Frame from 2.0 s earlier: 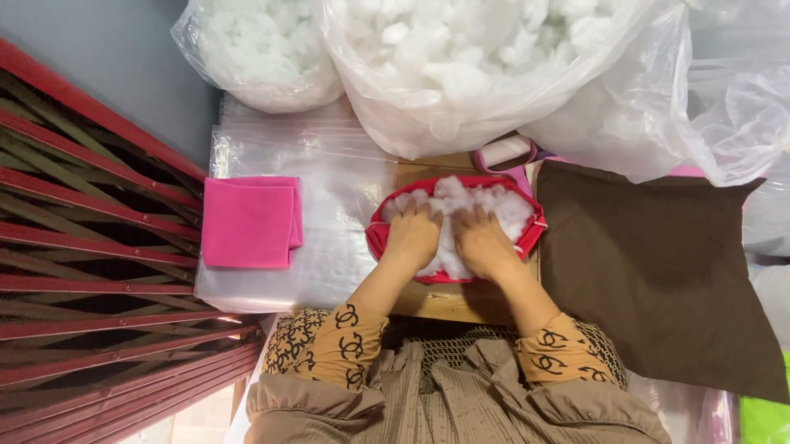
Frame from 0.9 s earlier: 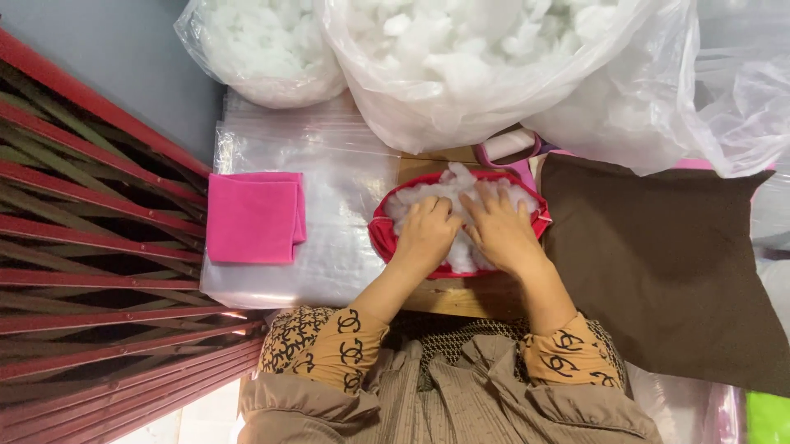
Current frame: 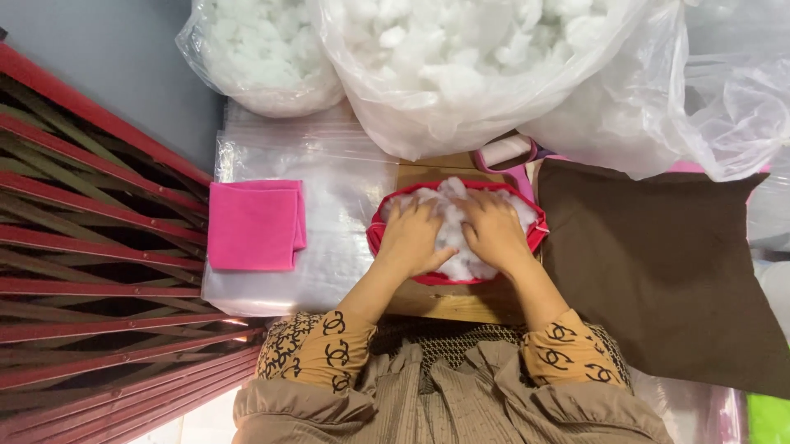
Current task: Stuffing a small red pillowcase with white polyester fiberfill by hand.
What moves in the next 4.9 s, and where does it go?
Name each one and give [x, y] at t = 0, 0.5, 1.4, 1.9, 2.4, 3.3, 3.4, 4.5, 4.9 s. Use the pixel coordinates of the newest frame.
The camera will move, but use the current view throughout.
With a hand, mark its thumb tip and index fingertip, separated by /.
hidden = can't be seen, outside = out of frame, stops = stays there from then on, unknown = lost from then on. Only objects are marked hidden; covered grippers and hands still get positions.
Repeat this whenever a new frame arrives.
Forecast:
left hand: [453, 252]/[440, 217] [445, 256]/[437, 208] [450, 51]/[462, 16] [436, 243]/[448, 224] [443, 239]/[450, 217] [430, 210]/[426, 192] [387, 195]/[383, 183] [465, 252]/[469, 219] [450, 234]/[447, 224]
right hand: [466, 226]/[457, 203] [449, 237]/[448, 206] [510, 54]/[503, 32] [468, 248]/[459, 220] [497, 233]/[492, 204] [466, 227]/[468, 198] [483, 213]/[486, 189] [519, 216]/[522, 203] [518, 216]/[519, 219]

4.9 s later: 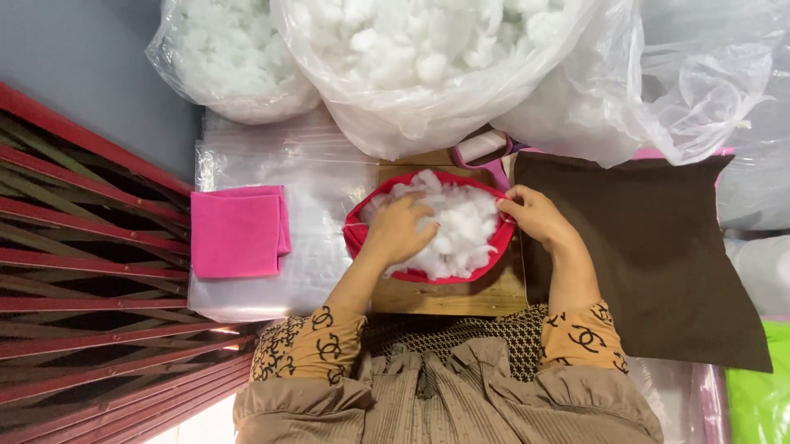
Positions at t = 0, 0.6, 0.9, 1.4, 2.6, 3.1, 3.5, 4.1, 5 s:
red pillowcase stuffed with white fiberfill: [430, 226] [429, 230] [428, 231] [431, 232] [423, 230] [418, 236] [417, 233] [412, 231] [414, 228]
left hand: [431, 224]/[427, 214] [368, 221]/[363, 223] [357, 198]/[362, 214] [370, 231]/[367, 222] [438, 227]/[425, 196] [438, 247]/[431, 224] [430, 235]/[425, 212] [440, 253]/[438, 234] [436, 249]/[428, 236]
right hand: [497, 202]/[499, 205] [485, 206]/[485, 194] [475, 211]/[480, 195] [489, 212]/[489, 193] [434, 231]/[423, 207] [462, 202]/[456, 200] [482, 216]/[475, 210] [477, 211]/[478, 214] [485, 210]/[490, 204]

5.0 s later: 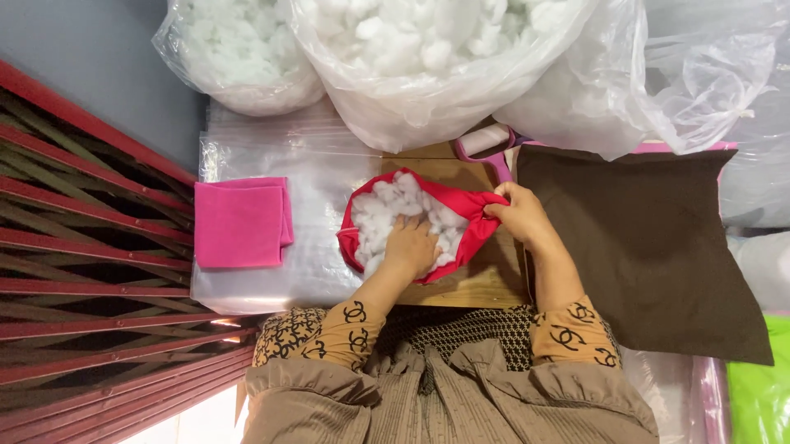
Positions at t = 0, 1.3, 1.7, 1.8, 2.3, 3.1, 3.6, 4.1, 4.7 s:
red pillowcase stuffed with white fiberfill: [417, 227] [430, 222] [431, 225] [432, 224] [428, 221] [430, 216] [420, 219] [419, 221] [424, 230]
left hand: [439, 249]/[431, 236] [355, 210]/[360, 215] [366, 215]/[368, 214] [367, 226]/[370, 220] [360, 206]/[355, 202] [373, 206]/[372, 188] [406, 233]/[401, 208] [411, 217]/[408, 187] [451, 245]/[445, 214]
right hand: [488, 209]/[493, 204] [414, 240]/[403, 220] [399, 256]/[392, 229] [404, 254]/[396, 230] [413, 240]/[401, 217] [493, 212]/[489, 183] [443, 219]/[439, 205] [420, 215]/[420, 187] [466, 193]/[465, 184]

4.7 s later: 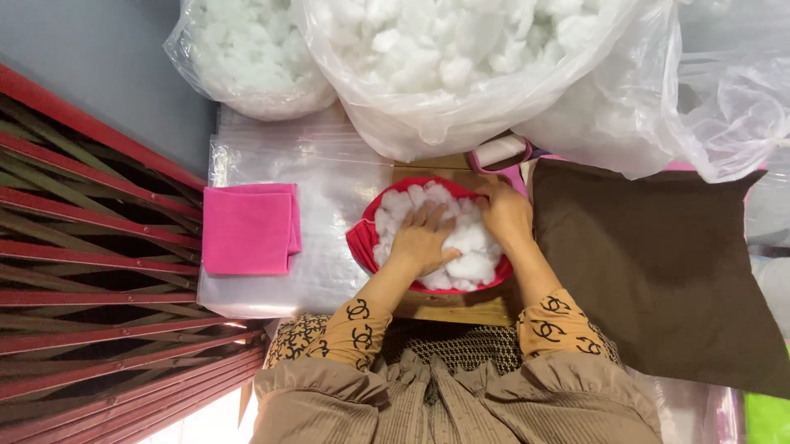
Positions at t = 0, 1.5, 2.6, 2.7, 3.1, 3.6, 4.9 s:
red pillowcase stuffed with white fiberfill: [432, 236] [433, 241] [441, 263] [439, 263] [436, 248] [448, 242] [449, 217]
left hand: [460, 253]/[454, 220] [388, 197]/[386, 209] [400, 219]/[400, 219] [398, 220]/[398, 219] [378, 201]/[366, 209] [374, 233]/[378, 241] [404, 235]/[405, 241]
right hand: [477, 199]/[476, 190] [491, 207]/[485, 212] [427, 269]/[420, 245] [429, 268]/[423, 246] [465, 240]/[456, 210] [427, 267]/[412, 246] [431, 248]/[426, 243]

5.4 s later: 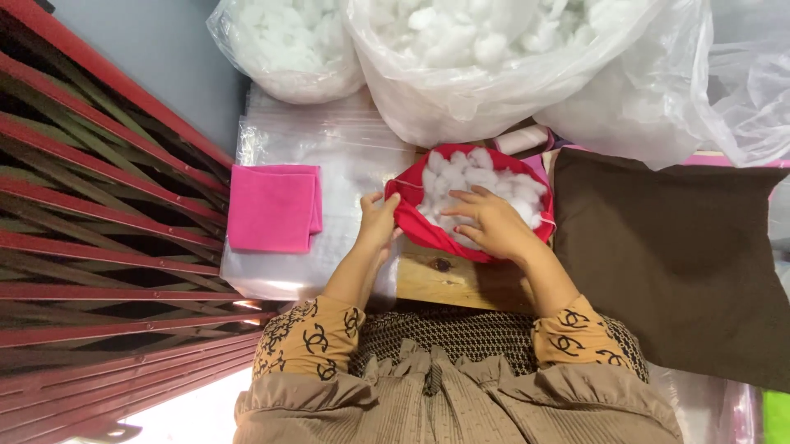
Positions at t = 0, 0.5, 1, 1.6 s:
left hand: [397, 191]/[380, 195] [414, 191]/[417, 196] [413, 202]/[400, 207] [415, 182]/[422, 197]
right hand: [461, 228]/[447, 214] [448, 241]/[436, 224] [542, 203]/[553, 201] [551, 198]/[543, 198]

